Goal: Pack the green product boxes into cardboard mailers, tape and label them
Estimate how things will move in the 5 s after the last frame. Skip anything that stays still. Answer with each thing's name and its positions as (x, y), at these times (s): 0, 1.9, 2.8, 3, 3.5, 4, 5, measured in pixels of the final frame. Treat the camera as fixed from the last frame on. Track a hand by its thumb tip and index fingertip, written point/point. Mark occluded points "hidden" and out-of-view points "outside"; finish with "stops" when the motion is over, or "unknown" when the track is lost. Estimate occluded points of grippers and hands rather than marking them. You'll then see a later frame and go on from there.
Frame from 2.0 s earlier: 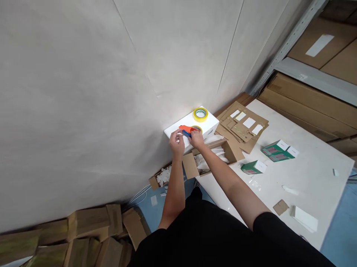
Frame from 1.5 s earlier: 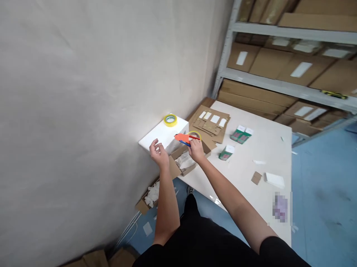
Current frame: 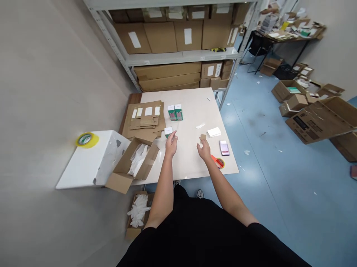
small brown cardboard mailer: (151, 114) (150, 114) (159, 106) (178, 113) (186, 141) (188, 145) (190, 152)
left hand: (177, 135)/(177, 131) (141, 125)/(140, 121) (148, 124)/(142, 113) (166, 131)/(163, 122) (178, 151)/(175, 146) unknown
right hand: (199, 144)/(199, 137) (151, 126)/(151, 126) (168, 119)/(170, 114) (186, 128)/(187, 123) (193, 152)/(196, 150) unknown

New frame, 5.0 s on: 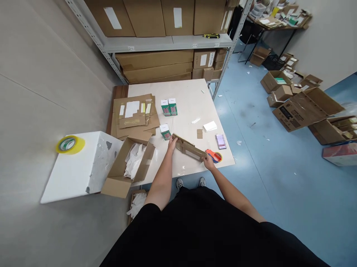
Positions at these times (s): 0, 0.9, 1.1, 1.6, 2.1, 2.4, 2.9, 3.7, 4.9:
small brown cardboard mailer: (189, 148) (182, 151) (182, 154) (183, 156) (184, 156) (184, 153) (185, 151) (184, 155) (181, 153)
left hand: (178, 137)/(173, 134) (174, 154)/(169, 145) (175, 153)/(170, 146) (174, 154)/(171, 149) (173, 153)/(173, 152) (175, 153)/(173, 151) (177, 153)/(175, 150) (176, 156)/(175, 151) (176, 157)/(171, 152)
right hand: (202, 157)/(201, 155) (192, 156)/(191, 154) (192, 156)/(191, 153) (192, 154)/(192, 152) (192, 154)/(197, 147) (192, 154)/(195, 146) (193, 154)/(196, 148) (193, 158)/(195, 152) (190, 157)/(190, 150)

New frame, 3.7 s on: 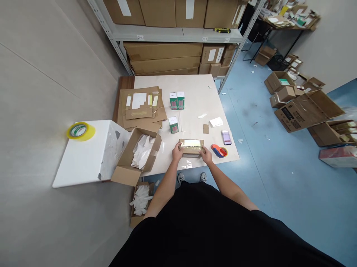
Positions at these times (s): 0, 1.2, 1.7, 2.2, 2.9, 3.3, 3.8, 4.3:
orange and blue tape dispenser: (219, 151) (219, 151) (219, 151) (218, 150) (224, 146) (206, 138) (198, 146) (198, 146)
left hand: (184, 148)/(182, 144) (183, 149)/(178, 144) (183, 149)/(179, 144) (183, 148)/(178, 144) (185, 149)/(180, 144) (185, 149)/(182, 143) (186, 149)/(181, 142) (189, 148)/(190, 144)
right hand: (200, 151)/(202, 146) (197, 150)/(196, 144) (209, 145)/(209, 137) (217, 155)/(217, 152) (224, 151)/(222, 149) (206, 144)/(206, 143) (198, 152)/(198, 150) (198, 152)/(198, 150)

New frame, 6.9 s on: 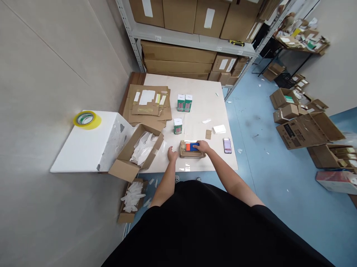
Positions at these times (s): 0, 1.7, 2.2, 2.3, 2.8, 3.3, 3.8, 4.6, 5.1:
orange and blue tape dispenser: (193, 147) (220, 149) (219, 150) (221, 151) (224, 156) stops
small brown cardboard mailer: (191, 150) (194, 148) (193, 147) (193, 147) (193, 147) (192, 148) (196, 140) (198, 144) (201, 144)
left hand: (178, 151)/(173, 145) (185, 154)/(184, 146) (185, 155)/(185, 142) (185, 155)/(184, 142) (187, 148)/(183, 141) (185, 147)/(182, 141) (186, 145)/(182, 140) (189, 156)/(186, 145) (196, 149)/(199, 145)
right hand: (193, 146)/(196, 146) (218, 150)/(219, 148) (215, 153)/(216, 153) (216, 155)/(218, 153) (206, 150)/(204, 150) (202, 149)/(202, 147) (208, 145)/(208, 145) (207, 155)/(206, 146) (210, 148)/(207, 144)

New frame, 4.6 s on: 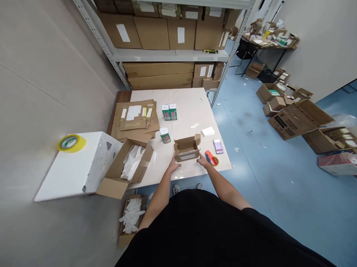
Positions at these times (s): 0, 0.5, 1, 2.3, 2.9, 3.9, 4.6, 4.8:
small brown cardboard mailer: (187, 149) (189, 149) (188, 153) (155, 181) (154, 182) (174, 158) (189, 148) (188, 150)
bunch of white packing paper: hidden hidden hidden hidden (129, 166) (169, 147) (190, 148) (186, 149)
left hand: (179, 163)/(175, 152) (184, 154)/(187, 151) (184, 164)/(183, 159) (156, 198)/(157, 195) (152, 200)/(155, 197) (173, 170)/(174, 169) (183, 159)/(185, 157) (180, 159)/(183, 154)
right hand: (197, 159)/(196, 150) (198, 151)/(196, 148) (194, 162)/(194, 152) (139, 164)/(133, 159) (138, 167)/(137, 168) (179, 147)/(176, 146) (194, 144)/(191, 142) (190, 139)/(187, 136)

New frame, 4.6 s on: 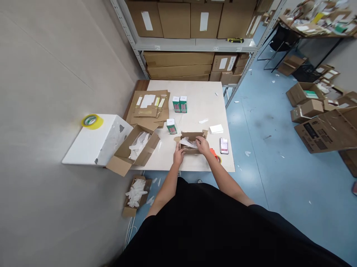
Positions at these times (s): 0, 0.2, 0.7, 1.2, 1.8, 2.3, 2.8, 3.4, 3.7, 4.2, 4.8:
small brown cardboard mailer: (192, 143) (190, 144) (190, 145) (190, 145) (190, 145) (190, 145) (190, 145) (191, 145) (191, 143) (179, 150) (151, 165)
bunch of white packing paper: (189, 143) (185, 143) (178, 138) (178, 138) (178, 138) (178, 138) hidden hidden hidden hidden hidden
green and white product box: (172, 126) (172, 126) (171, 126) (167, 128) (165, 122) (180, 132) (192, 144) (191, 146) (191, 146) (179, 154) (151, 167)
left hand: (184, 153)/(186, 150) (182, 152)/(185, 147) (167, 127)/(165, 121) (168, 126)/(164, 121) (160, 119)/(156, 114) (169, 130)/(168, 128) (185, 142)/(181, 137) (187, 156)/(185, 148) (185, 153)/(185, 152) (175, 163)/(177, 163) (150, 177)/(152, 177)
right hand: (196, 140)/(194, 137) (192, 134)/(191, 131) (175, 122)/(175, 121) (173, 125)/(172, 125) (175, 124)/(179, 122) (188, 129)/(189, 127) (201, 140)/(204, 136) (199, 144)/(200, 137) (201, 147)/(201, 140) (185, 148)/(184, 140) (152, 158)/(149, 150)

